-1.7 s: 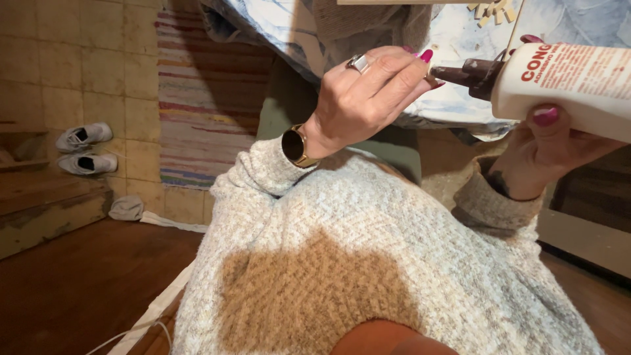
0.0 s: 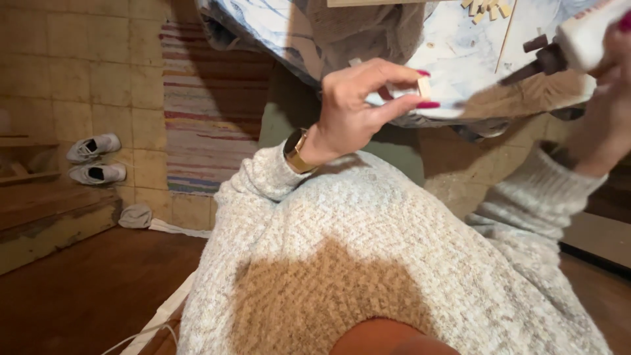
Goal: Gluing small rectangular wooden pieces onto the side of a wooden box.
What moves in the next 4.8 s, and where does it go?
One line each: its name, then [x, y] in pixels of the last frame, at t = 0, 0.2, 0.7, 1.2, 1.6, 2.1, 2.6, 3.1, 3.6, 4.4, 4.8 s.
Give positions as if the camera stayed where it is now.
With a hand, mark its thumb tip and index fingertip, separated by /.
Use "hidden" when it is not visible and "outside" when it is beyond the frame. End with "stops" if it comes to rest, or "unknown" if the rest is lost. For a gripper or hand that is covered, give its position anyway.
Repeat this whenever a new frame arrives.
white glue bottle with brown nozzle: [596, 35] [581, 23] outside stops
small rectangular wooden piece: [424, 88] hidden hidden hidden hidden [416, 28] [356, 2] [359, 3] [365, 4] [358, 5] [357, 5]
left hand: [419, 97]/[418, 81] [394, 89]/[408, 94] [393, 72]/[408, 78] [405, 92]/[415, 95] [405, 98]/[412, 104] [378, 121]/[376, 99] [364, 74]/[312, 10] [339, 43]/[352, 35] [353, 72]/[354, 44] [367, 112]/[352, 28] [363, 109]/[350, 27]
right hand: [611, 47]/[603, 30] [606, 18]/[605, 18] [479, 74]/[487, 65] [437, 109]/[425, 98] [455, 97]/[429, 100] [425, 47]/[416, 5] [369, 20]/outside [367, 22]/outside [368, 24]/outside [374, 15]/outside [372, 18]/outside

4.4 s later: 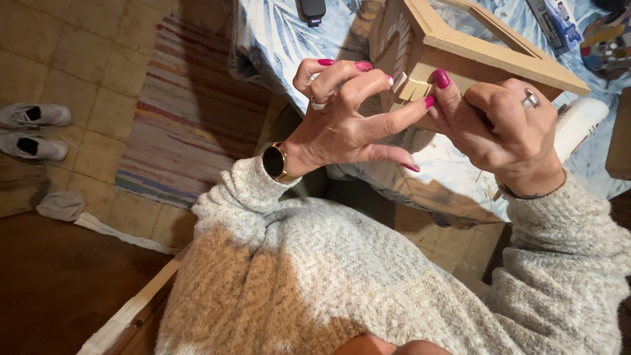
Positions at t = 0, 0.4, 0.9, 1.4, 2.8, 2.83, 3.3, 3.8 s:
left hand: [412, 174]/[426, 107] [412, 171]/[425, 106] [413, 170]/[427, 107] [412, 170]/[428, 105] [411, 172]/[425, 110] [411, 171]/[425, 110] [397, 179]/[410, 125] [396, 182]/[384, 121]
right hand: [437, 100]/[437, 79] [434, 102]/[437, 78] [437, 101]/[437, 77] [438, 115]/[460, 81] [439, 115]/[450, 89] [439, 114]/[450, 89] [430, 124]/[448, 95] [434, 127]/[431, 105]

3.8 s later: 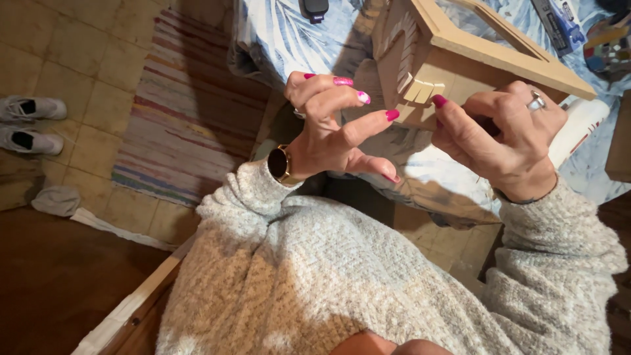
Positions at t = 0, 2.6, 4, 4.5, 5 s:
white glue bottle with brown nozzle: [576, 129] [576, 129] [576, 129] [571, 156] [567, 181]
small rectangular wooden piece: hidden hidden [433, 169] [436, 166] [447, 161]
left hand: [398, 182]/[387, 120] [420, 189]/[426, 160] [423, 168]/[431, 165] [427, 170]/[436, 159] [434, 167]/[442, 154]

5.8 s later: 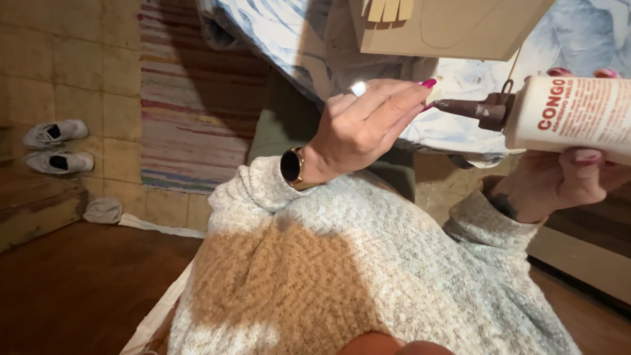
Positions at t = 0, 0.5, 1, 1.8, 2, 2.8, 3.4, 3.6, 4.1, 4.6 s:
white glue bottle with brown nozzle: [574, 115] [571, 110] [565, 112] [564, 113] [566, 112] [560, 116] [567, 114] [580, 105] [579, 40] [596, 32]
left hand: [420, 105]/[426, 85] [420, 104]/[429, 84] [420, 104]/[428, 86] [423, 104]/[429, 86] [421, 106]/[428, 90] [421, 107]/[428, 92] [425, 109]/[429, 94] [430, 112]/[431, 98] [406, 103]/[438, 101] [416, 113]/[441, 106]
right hand: [591, 147]/[619, 103] [581, 137]/[617, 112] [580, 135]/[609, 118] [577, 136]/[593, 113] [577, 137]/[592, 110] [571, 132]/[582, 114] [570, 131]/[601, 118] [583, 129]/[596, 117] [590, 43]/[596, 34] [450, 117]/[462, 108]

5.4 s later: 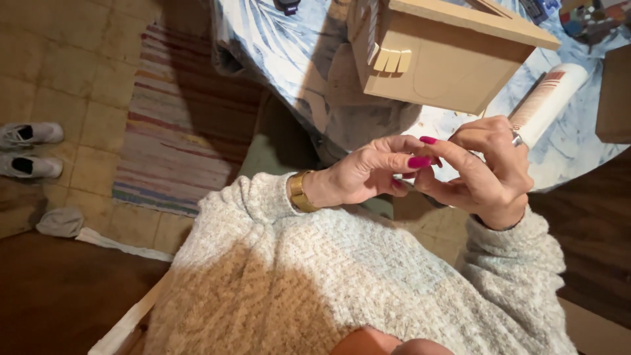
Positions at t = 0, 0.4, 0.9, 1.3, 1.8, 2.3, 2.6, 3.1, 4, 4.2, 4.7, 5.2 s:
small rectangular wooden piece: hidden [436, 98] [421, 78] [421, 78] [421, 78] [420, 78] [420, 79] [420, 79] [419, 77] [419, 78] [421, 78] [423, 71]
left hand: [408, 160]/[425, 151] [407, 175]/[426, 164] [399, 167]/[406, 113] [411, 161]/[421, 104] [409, 163]/[416, 105] [415, 160]/[416, 103] [414, 161]/[416, 105] [415, 161]/[415, 105] [414, 162]/[415, 105] [414, 159]/[415, 104] [402, 181]/[402, 127] [378, 198]/[370, 149]
right hand: [429, 154]/[437, 136] [448, 106]/[454, 81] [427, 95]/[428, 68] [427, 102]/[427, 69] [429, 98]/[440, 72] [426, 97]/[440, 75] [423, 93]/[439, 75] [425, 95]/[442, 71] [426, 96]/[445, 76] [428, 95]/[445, 76] [430, 105]/[435, 88] [432, 105]/[430, 88]

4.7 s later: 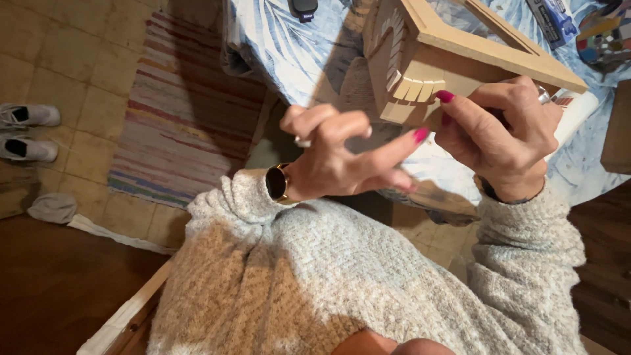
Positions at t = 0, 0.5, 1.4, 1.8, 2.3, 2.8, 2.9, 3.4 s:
left hand: [409, 191]/[414, 137] [384, 208]/[380, 158] [363, 163]/[372, 125] [359, 150]/[367, 124] [369, 154]/[367, 132] [388, 190]/[393, 174] [387, 187]/[396, 174] [395, 183]/[402, 173]
right hand: [440, 112]/[448, 97] [442, 113]/[443, 96] [530, 204]/[552, 203] [528, 214]/[549, 212] [545, 219]/[551, 213] [482, 151]/[486, 135] [462, 133]/[472, 124] [452, 134]/[465, 134]

